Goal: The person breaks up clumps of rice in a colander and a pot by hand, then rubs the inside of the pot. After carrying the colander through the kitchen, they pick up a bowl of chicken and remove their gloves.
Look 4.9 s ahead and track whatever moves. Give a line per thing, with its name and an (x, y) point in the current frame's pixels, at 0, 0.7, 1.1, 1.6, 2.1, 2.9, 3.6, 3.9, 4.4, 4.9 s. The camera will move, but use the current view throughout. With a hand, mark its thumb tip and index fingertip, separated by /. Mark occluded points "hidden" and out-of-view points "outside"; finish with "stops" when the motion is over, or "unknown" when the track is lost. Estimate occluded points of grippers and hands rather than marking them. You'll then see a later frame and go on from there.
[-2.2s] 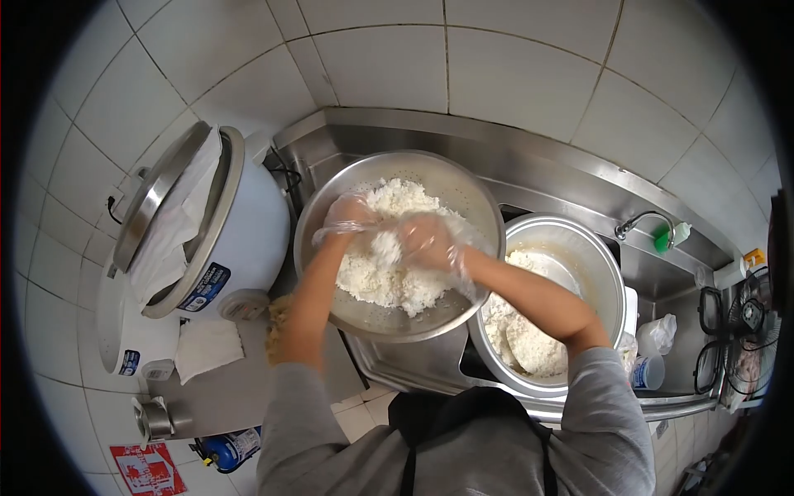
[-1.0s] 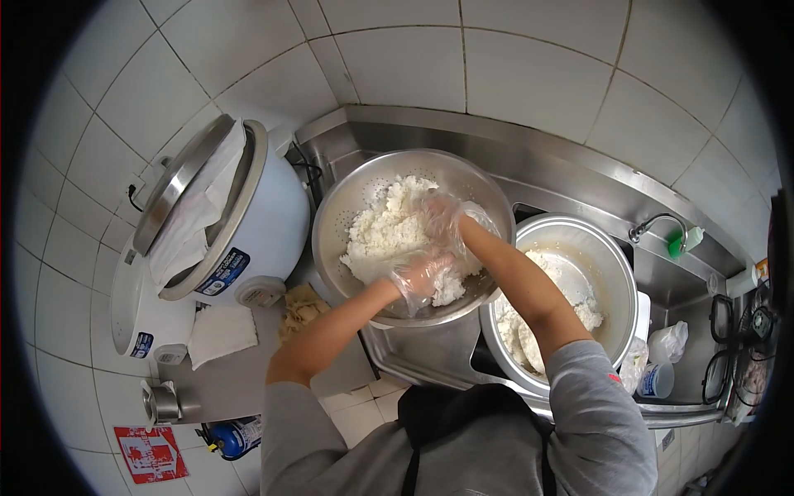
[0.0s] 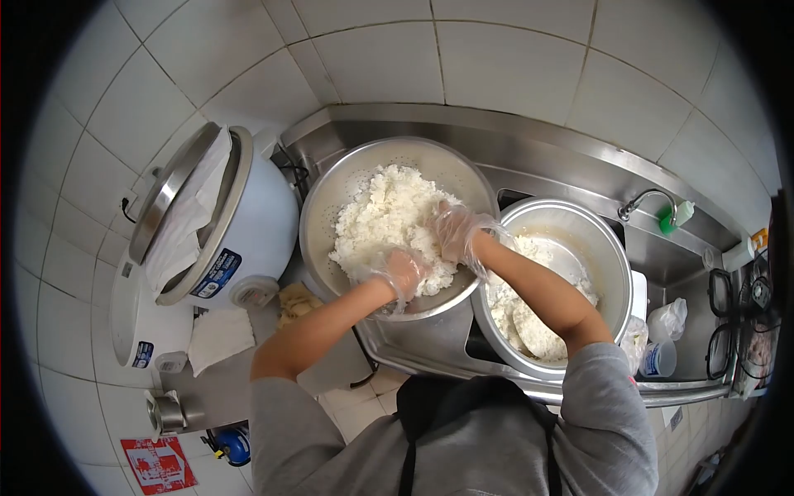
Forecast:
loose cooked white rice: (395, 228) (416, 231) (411, 227) (418, 219) (415, 233) (415, 233) (406, 238) (407, 238) (402, 232) (404, 228)
clump of cooked rice: hidden (516, 268) (516, 268) (515, 274) (571, 233) (400, 188) (403, 177) (409, 167) hidden hidden
left hand: (408, 284)/(428, 267) (412, 276)/(416, 240) (405, 258)/(411, 240) (420, 241)/(414, 222) (439, 231)/(440, 196) (393, 207)/(373, 173) (382, 197)/(368, 194) (405, 205)/(398, 176) (397, 205)/(398, 180) (382, 180)/(376, 172)
right hand: (452, 246)/(437, 219) (463, 182)/(457, 155) (540, 224)/(523, 223) (509, 271)/(505, 255) (579, 223)/(583, 212) (401, 207)/(407, 167) (406, 185)/(424, 171) (405, 181)/(436, 175) (448, 246)/(426, 195) (432, 201)/(433, 175)

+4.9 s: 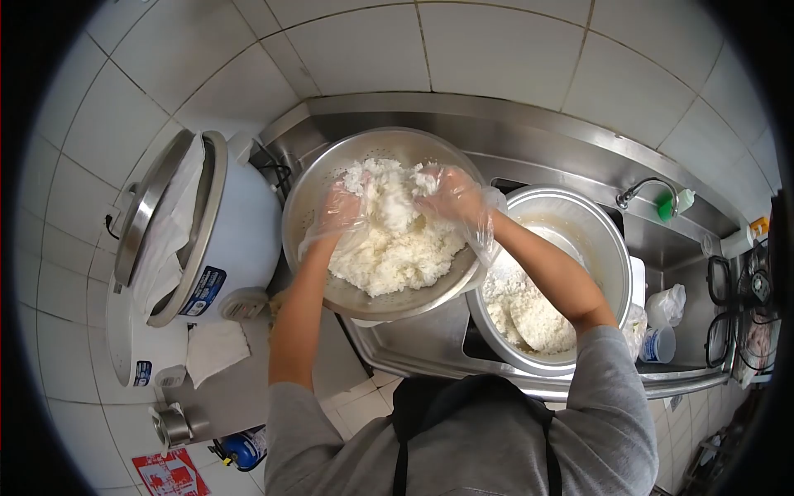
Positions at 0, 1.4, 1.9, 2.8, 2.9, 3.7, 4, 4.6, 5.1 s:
left hand: (365, 180)/(359, 171) (359, 189)/(338, 181) (353, 204)/(348, 182) (367, 227)/(362, 199) (362, 216)/(355, 193) (413, 262)/(423, 236) (390, 224)/(386, 208) (380, 240)/(381, 215) (521, 278)/(528, 261)
right hand: (421, 201)/(421, 172) (431, 219)/(429, 192) (413, 187)/(407, 157) (410, 176)/(406, 155) (401, 169)/(399, 145) (434, 218)/(433, 197) (420, 178)/(414, 154) (513, 181)/(515, 163) (531, 284)/(530, 277)

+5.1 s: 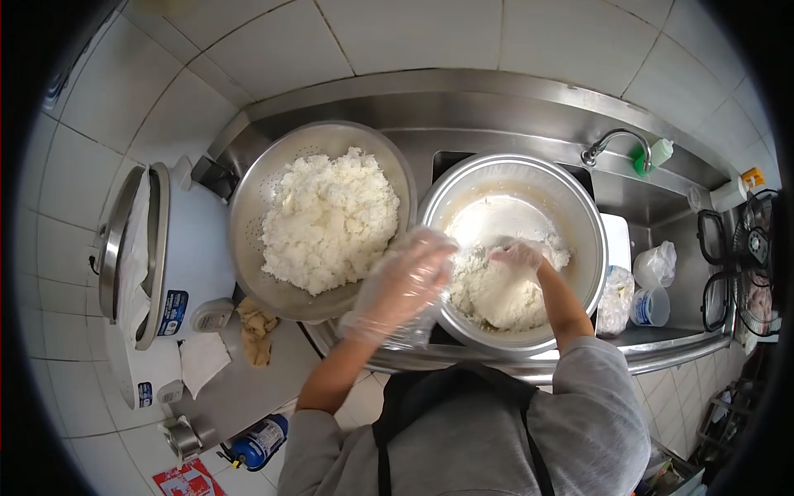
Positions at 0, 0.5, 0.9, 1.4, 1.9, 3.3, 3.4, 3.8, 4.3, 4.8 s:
loose cooked white rice: (329, 221) (329, 221) (329, 221) (329, 221) (330, 233) (341, 228) (338, 229) (343, 229) (342, 225) (338, 230)
clump of cooked rice: (509, 290) (501, 284) (542, 243) (385, 175) (279, 197) hidden hidden hidden hidden hidden
left hand: (442, 266)/(449, 246) (476, 289)/(469, 262) (521, 255)/(515, 251) (349, 180)/(374, 157) (287, 199)/(268, 186) (287, 188)/(268, 173) (285, 200)/(266, 178) (287, 259)/(278, 205) (281, 221)/(270, 211) (284, 234)/(277, 201)
right hand: (492, 259)/(494, 250) (517, 289)/(521, 262) (548, 252)/(557, 225) (382, 196)/(405, 141) (303, 199)/(311, 162) (341, 166)/(350, 163) (325, 170)/(340, 161) (324, 195)/(332, 178) (326, 165)/(341, 151) (307, 212)/(291, 194)

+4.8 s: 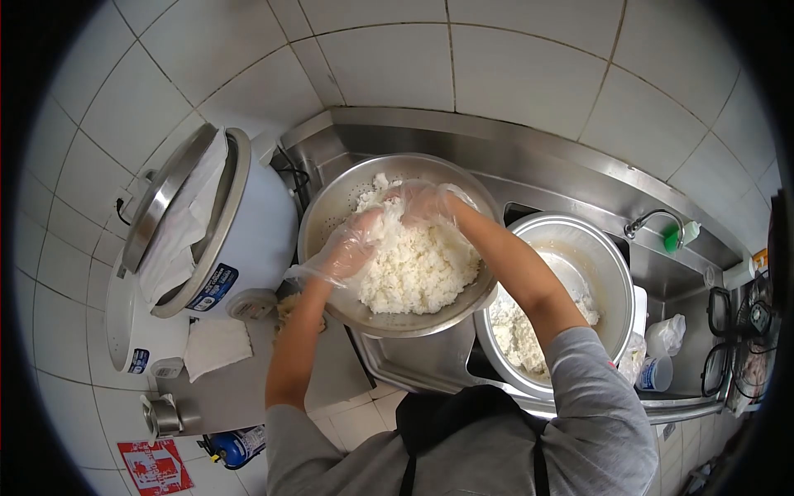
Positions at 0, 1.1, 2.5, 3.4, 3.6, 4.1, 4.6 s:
clump of cooked rice: hidden hidden (564, 333) (606, 308) (622, 286) (408, 179) (412, 184)
left hand: (375, 242)/(376, 208) (384, 228)/(382, 197) (522, 300)/(538, 285) (551, 331)/(563, 306) (570, 290)/(556, 270) (406, 208)/(376, 184) (361, 203)/(337, 199)
right hand: (405, 227)/(387, 206) (441, 214)/(431, 188) (542, 304)/(547, 293) (610, 301)/(600, 298) (630, 270)/(619, 268) (405, 179)/(426, 142) (416, 198)/(434, 176)

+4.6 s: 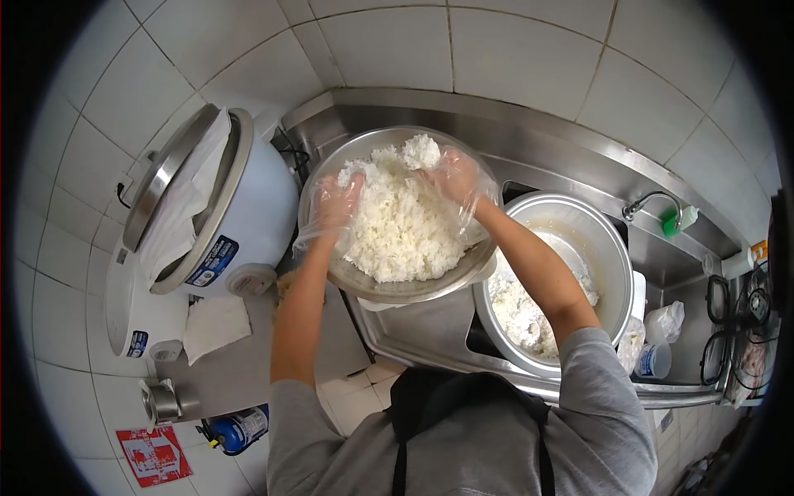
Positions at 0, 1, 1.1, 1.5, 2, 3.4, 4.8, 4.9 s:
left hand: (362, 174)/(338, 172) (410, 200)/(417, 165) (410, 202)/(417, 163) (402, 183)/(395, 149) (374, 144)/(364, 136) (387, 199)/(378, 178) (511, 264)/(529, 238) (541, 285)/(553, 260)
right hand: (416, 170)/(434, 149) (428, 226)/(407, 179) (430, 214)/(418, 166) (422, 179)/(429, 156) (406, 148)/(419, 143) (432, 180)/(433, 161) (570, 291)/(583, 278) (564, 300)/(570, 289)

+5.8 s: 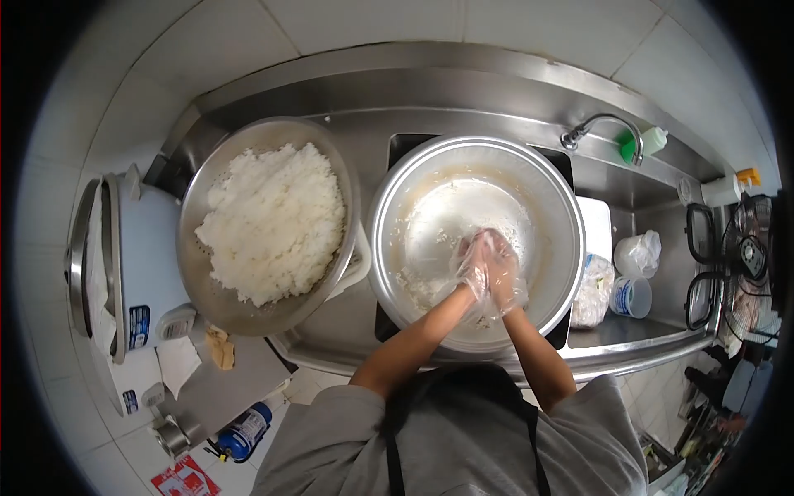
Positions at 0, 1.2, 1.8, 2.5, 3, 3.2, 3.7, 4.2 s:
loose cooked white rice: (273, 222) (257, 244) (266, 245) (273, 240) (267, 223) stops
left hand: (479, 226)/(491, 233) (189, 225)/(173, 202) (215, 229)/(203, 203) (223, 228)/(213, 194) (304, 262)/(301, 228) (455, 291)/(456, 274) (475, 273)/(489, 282) (500, 234)/(495, 226)
right hand: (479, 245)/(481, 235) (213, 227)/(224, 179) (221, 216)/(212, 192) (241, 266)/(238, 229) (482, 292)/(502, 293) (479, 305)/(501, 293) (491, 279)/(493, 277) (516, 252)/(514, 241)

